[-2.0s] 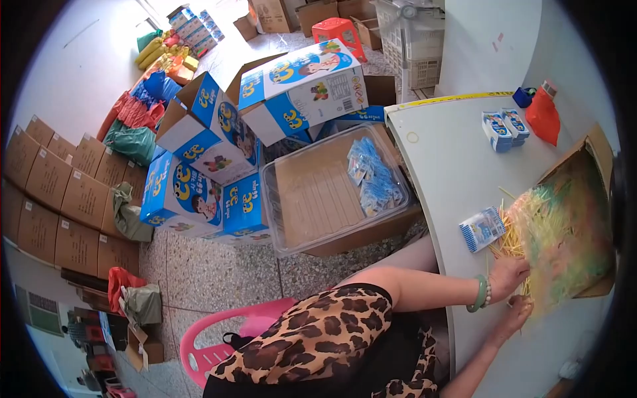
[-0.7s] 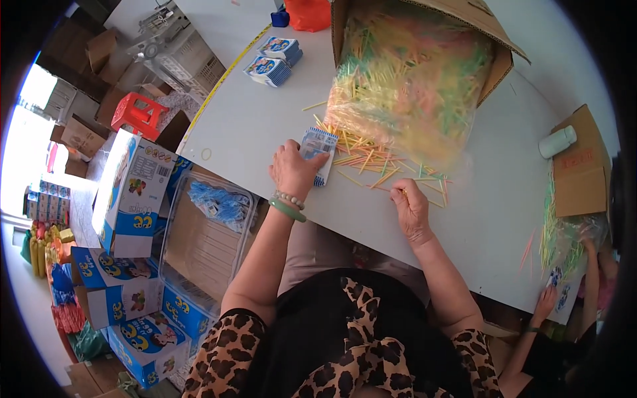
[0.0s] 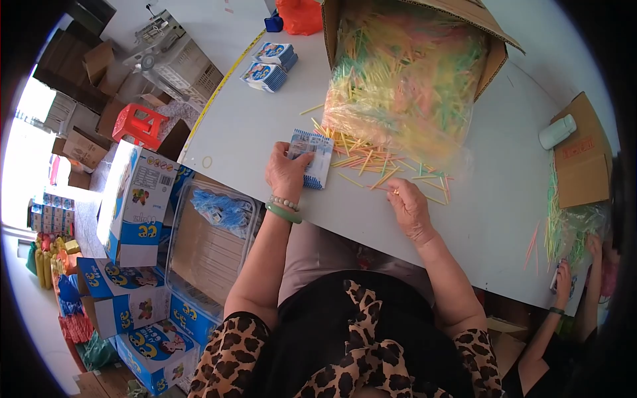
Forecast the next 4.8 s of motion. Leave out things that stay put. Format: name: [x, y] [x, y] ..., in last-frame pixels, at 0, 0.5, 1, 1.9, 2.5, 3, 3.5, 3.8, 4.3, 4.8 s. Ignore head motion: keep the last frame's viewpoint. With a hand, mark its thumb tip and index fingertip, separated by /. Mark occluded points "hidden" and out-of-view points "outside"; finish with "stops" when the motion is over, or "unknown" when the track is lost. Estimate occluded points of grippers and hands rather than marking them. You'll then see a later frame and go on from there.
blue-and-white candy pouch: hidden hidden [371, 187] [388, 189] [400, 187] [401, 227] [349, 232] [331, 216] [357, 209] [371, 225]
blue-and-white candy pouch: hidden hidden [297, 170] [297, 170] [275, 247] [341, 181] [360, 184] [346, 181] stops
blue-and-white candy pouch: hidden hidden hidden hidden hidden hidden hidden [366, 193] [379, 188] [379, 188]
bunch of colorful candy sticks: [391, 192] hidden hidden [410, 221] hidden hidden hidden hidden hidden [386, 186]
left hand: [309, 154]/[293, 153] [287, 143]/[284, 138] [364, 183]/[366, 187] [375, 198]/[370, 196] [394, 193]/[388, 194] [388, 231]/[391, 224] [353, 233]/[357, 229] [331, 211]/[334, 210] [354, 206]/[355, 206] [369, 221]/[365, 222]
right hand: [391, 194]/[391, 186] [392, 192]/[390, 183] [383, 185]/[381, 185] [407, 192]/[403, 191] [285, 239]/[287, 235] [350, 170]/[355, 169] [379, 174]/[385, 170] [369, 166]/[375, 159] [396, 200]/[399, 200] [403, 165]/[397, 170]

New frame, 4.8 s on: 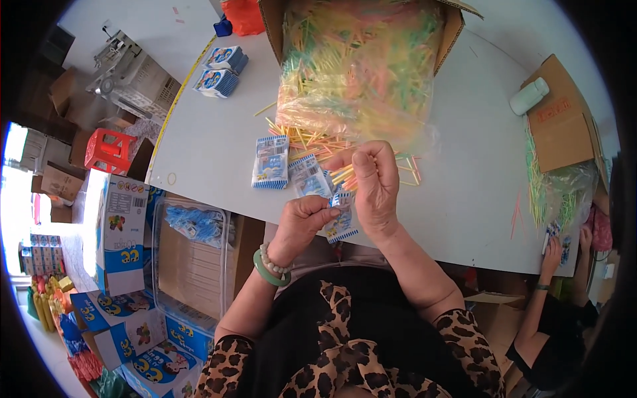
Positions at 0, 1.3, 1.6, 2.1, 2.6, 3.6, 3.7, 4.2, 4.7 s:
blue-and-white candy pouch: [339, 218] [334, 215] [333, 206] [345, 192] [323, 184] [280, 207] [292, 210] [228, 191] [223, 171]
bunch of colorful candy sticks: [344, 176] [357, 191] [336, 197] hidden hidden [281, 215] [294, 218] [231, 195] [222, 174]
left hand: [336, 214]/[334, 215] [331, 214]/[332, 210] [328, 205]/[331, 200] [327, 196]/[337, 194] [325, 183]/[327, 170] [275, 194]/[271, 178] [287, 197]/[279, 176] [220, 182]/[227, 176] [319, 211]/[325, 196]
right hand: [359, 152]/[355, 158] [362, 165]/[359, 173] [341, 170]/[339, 181] [352, 207]/[345, 188] [338, 186]/[340, 178] [323, 214]/[326, 210] [309, 220]/[311, 218] [349, 224]/[347, 215] [384, 203]/[386, 198]

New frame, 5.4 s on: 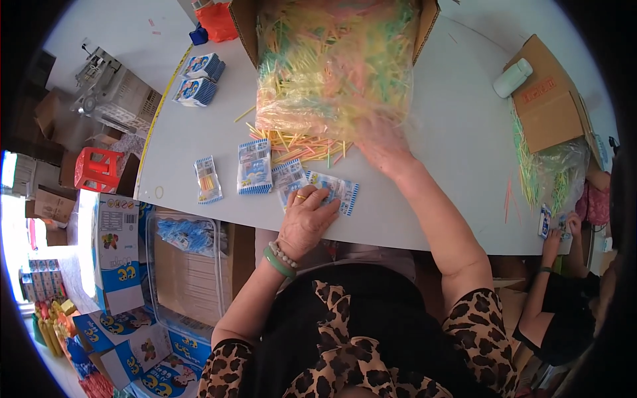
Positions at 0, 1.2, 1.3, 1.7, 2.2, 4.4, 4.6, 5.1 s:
blue-and-white candy pouch: [291, 182] [291, 182] [291, 182] [291, 182] [291, 182] [297, 213] [316, 206] [322, 211]
blue-and-white candy pouch: [335, 193] [324, 183] stops
bunch of colorful candy sticks: hidden hidden hidden hidden [408, 162] [384, 167] [371, 177] [352, 194]
left hand: [333, 216]/[337, 203] [343, 173]/[345, 172] [343, 173]/[345, 172] [369, 180]/[369, 162] [353, 211]/[354, 196] [298, 208]/[293, 208] [316, 197]/[318, 195] [330, 207]/[328, 207]
right hand: [359, 138]/[361, 122] [349, 190]/[346, 182] [349, 191]/[346, 183] [357, 183]/[356, 173] [397, 163]/[400, 160] [381, 166]/[381, 158] [360, 179]/[358, 162] [336, 201]/[335, 192]

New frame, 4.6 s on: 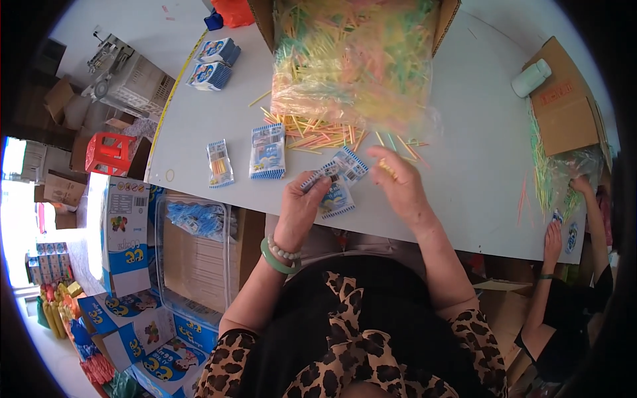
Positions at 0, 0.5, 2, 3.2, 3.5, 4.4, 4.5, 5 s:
blue-and-white candy pouch: [329, 193] [336, 198] [345, 202] [354, 211] [354, 212] [340, 196] [341, 194] [298, 191]
bunch of colorful candy sticks: [386, 167] [367, 183] [373, 187] [379, 176] [381, 181] [361, 191] [362, 189] [304, 195]
left hand: [330, 184]/[332, 182] [343, 195]/[341, 196] [346, 204]/[341, 207] [357, 208]/[352, 213] [357, 210]/[353, 214] [353, 188]/[360, 180] [355, 189]/[363, 183] [305, 183]/[310, 176]
right hand: [376, 169]/[373, 151] [350, 189]/[349, 180] [369, 176]/[377, 176] [383, 155]/[383, 158] [379, 162]/[380, 166] [368, 175]/[354, 170] [372, 172]/[358, 166] [356, 181]/[348, 169]

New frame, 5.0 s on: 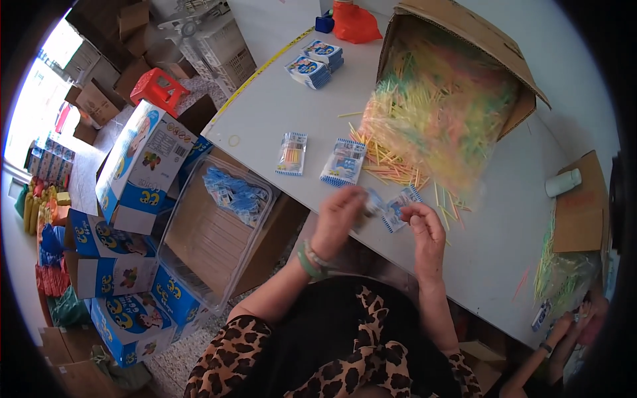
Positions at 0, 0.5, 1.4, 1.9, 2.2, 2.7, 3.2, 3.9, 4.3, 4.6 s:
blue-and-white candy pouch: [366, 209] [374, 214] [300, 161] stops
blue-and-white candy pouch: [401, 209] [401, 209] [400, 222] [385, 216] [368, 217] [374, 218] [387, 219] [410, 219] [406, 213] [380, 201]
bunch of colorful candy sticks: [365, 214] [342, 196] [298, 164] stops
bunch of colorful candy sticks: hidden hidden hidden hidden hidden [438, 155] [417, 190] [419, 196] [420, 200] [421, 203]
left hand: [368, 205]/[374, 200] [367, 219]/[372, 215] [382, 212]/[381, 199] [375, 206]/[376, 206] [368, 205]/[371, 198] [374, 208]/[379, 208] [386, 208]/[390, 203] [397, 208]/[408, 200] [400, 209]/[410, 193] [377, 191]/[381, 189]
right hand: [411, 219]/[408, 208] [373, 224]/[374, 218] [409, 214]/[415, 211] [400, 173]/[410, 155] [406, 163]/[404, 149] [433, 168]/[438, 158] [413, 195]/[418, 189] [392, 211]/[395, 205] [398, 208]/[403, 207] [407, 200]/[410, 198]

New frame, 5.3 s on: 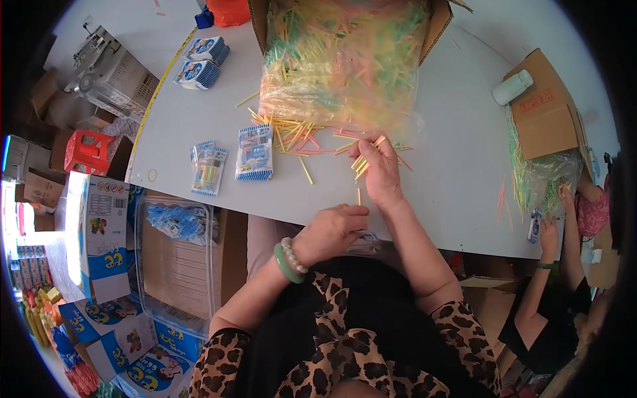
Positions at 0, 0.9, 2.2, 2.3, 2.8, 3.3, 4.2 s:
blue-and-white candy pouch: [363, 237] [323, 200] [311, 203] [306, 203] [179, 147] [331, 230] [339, 234]
bunch of colorful candy sticks: [366, 159] [366, 184] [381, 178] [386, 176] [381, 185] [377, 193] [383, 167]
left hand: [356, 231]/[361, 224] [324, 190]/[326, 190] [307, 207]/[308, 201] [302, 207]/[303, 203] [182, 152]/[179, 153] [327, 227]/[333, 219] [334, 229]/[339, 222]
right hand: [362, 143]/[360, 143] [352, 181]/[355, 170] [374, 169]/[370, 165] [379, 168]/[374, 164] [389, 191]/[390, 188] [376, 196]/[382, 193] [383, 171]/[383, 169]

